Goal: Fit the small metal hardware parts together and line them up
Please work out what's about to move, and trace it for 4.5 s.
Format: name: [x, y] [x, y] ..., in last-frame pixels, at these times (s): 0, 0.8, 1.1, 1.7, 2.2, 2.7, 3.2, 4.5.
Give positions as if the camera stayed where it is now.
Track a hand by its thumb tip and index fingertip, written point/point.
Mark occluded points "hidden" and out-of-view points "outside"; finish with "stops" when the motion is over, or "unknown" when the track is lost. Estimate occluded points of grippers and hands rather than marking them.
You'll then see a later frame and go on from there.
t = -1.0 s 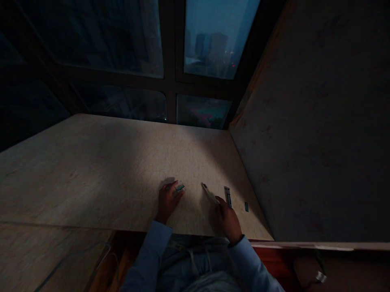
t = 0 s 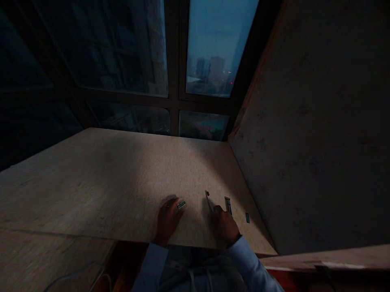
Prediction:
white toothbrush with dark bristles: [211, 206] [240, 221] [239, 221] [240, 219] [239, 222] stops
green and black razor cartridge: [182, 205] [182, 206] [186, 210] [195, 214] [197, 218] [197, 218] [211, 221] hidden
clear plastic cartridge cover: [181, 204] [182, 205] [186, 209] [195, 213] [196, 216] [194, 217] [197, 216] hidden
left hand: [182, 209]/[179, 200] [182, 211]/[180, 200] [186, 217]/[184, 203] [193, 221]/[195, 205] [196, 224]/[197, 207] [196, 225]/[197, 208] [197, 224]/[194, 207] [248, 217]/[248, 205]
right hand: [214, 214]/[214, 211] [241, 227]/[243, 224] [238, 225]/[243, 226] [241, 224]/[244, 221] [204, 225]/[202, 216] [200, 221]/[197, 217] [211, 225]/[212, 223] [212, 237]/[211, 239]

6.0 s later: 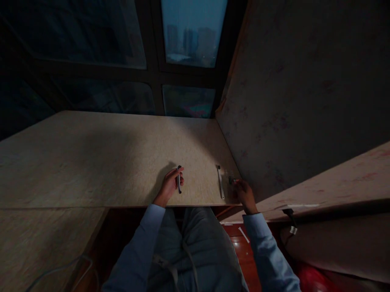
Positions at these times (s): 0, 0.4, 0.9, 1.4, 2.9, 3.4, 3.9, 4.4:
silver and black razor handle: [179, 180] [177, 181] [177, 182] [175, 187] [178, 190] [178, 191] [180, 191] [181, 192]
green and black razor cartridge: [232, 181] [231, 179] [220, 177] [195, 175] [192, 177] [190, 182] [190, 182] [187, 184]
left hand: [181, 170]/[182, 169] [178, 172]/[180, 170] [178, 173]/[182, 172] [173, 176]/[182, 175] [176, 181]/[183, 184] [178, 184]/[181, 191] [179, 187]/[187, 193] [181, 190]/[185, 195]
right hand: [233, 182]/[234, 182] [232, 177]/[233, 178] [218, 178]/[220, 179] [195, 179]/[193, 172] [195, 181]/[191, 175] [192, 185]/[189, 179] [192, 187]/[188, 179] [190, 190]/[186, 181]

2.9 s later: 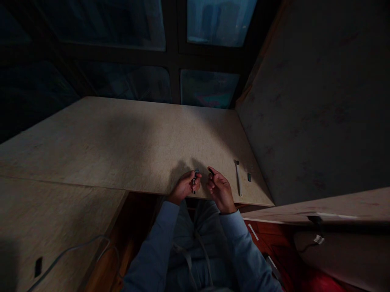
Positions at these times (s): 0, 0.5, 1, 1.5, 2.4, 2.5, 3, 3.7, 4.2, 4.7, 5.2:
green and black razor cartridge: [211, 171] [208, 175] [208, 176] [205, 178] [205, 178] [206, 178] [206, 178] [205, 178] [203, 178] [204, 176] [206, 176]
left hand: [193, 173]/[200, 177] [196, 176]/[198, 184] [198, 180]/[204, 186] [199, 183]/[202, 188] [200, 185]/[201, 190] [199, 185]/[201, 189] [200, 185]/[200, 191] [200, 185]/[200, 190] [199, 185]/[199, 189] [200, 183]/[200, 190] [203, 183]/[201, 189]
right hand: [215, 176]/[209, 169] [211, 180]/[206, 172] [211, 181]/[206, 172] [209, 184]/[204, 174] [209, 184]/[204, 174] [209, 184]/[204, 174] [209, 184]/[204, 174] [207, 183]/[202, 174] [204, 183]/[201, 174] [205, 182]/[202, 173] [208, 180]/[205, 173]

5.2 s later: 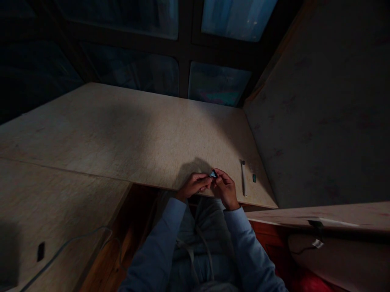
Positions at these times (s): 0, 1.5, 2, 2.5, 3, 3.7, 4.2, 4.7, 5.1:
green and black razor cartridge: [214, 174] [212, 173] [212, 174] [207, 172] [206, 171] [209, 172] [209, 172] [210, 171] [208, 164]
left hand: [211, 180]/[208, 186] [209, 178]/[207, 186] [208, 179]/[206, 185] [203, 173]/[204, 179] [202, 171]/[205, 177] [206, 172]/[206, 179] [206, 172]/[206, 181] [206, 171]/[208, 179] [202, 166]/[208, 172]
right hand: [217, 177]/[213, 170] [213, 177]/[211, 169] [213, 180]/[211, 172] [213, 177]/[212, 173] [212, 177]/[213, 170] [212, 175]/[209, 170] [213, 176]/[211, 171] [216, 176]/[215, 172] [224, 175]/[222, 174]

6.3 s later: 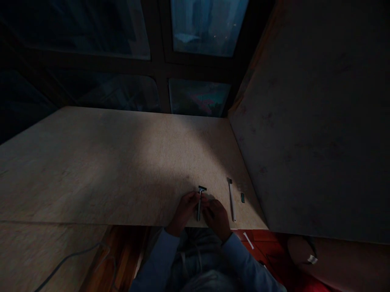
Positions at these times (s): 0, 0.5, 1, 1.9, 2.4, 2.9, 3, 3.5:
silver and black razor handle: [199, 204] [221, 194] stops
green and black razor cartridge: [202, 188] [222, 179] stops
left hand: [200, 194]/[202, 196] [226, 181]/[222, 186] [227, 183]/[223, 186] [224, 183]/[217, 191] [199, 181]/[195, 189] stops
right hand: [205, 208]/[203, 206] [206, 210]/[205, 211] [208, 211]/[208, 212] [208, 211]/[207, 213] [220, 216]/[217, 215] [247, 205]/[241, 201] [249, 205]/[241, 200] [244, 205]/[242, 196]

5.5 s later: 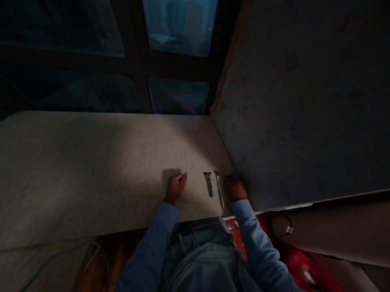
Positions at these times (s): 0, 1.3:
right hand: [226, 177]/[230, 176] [220, 191]/[221, 188]

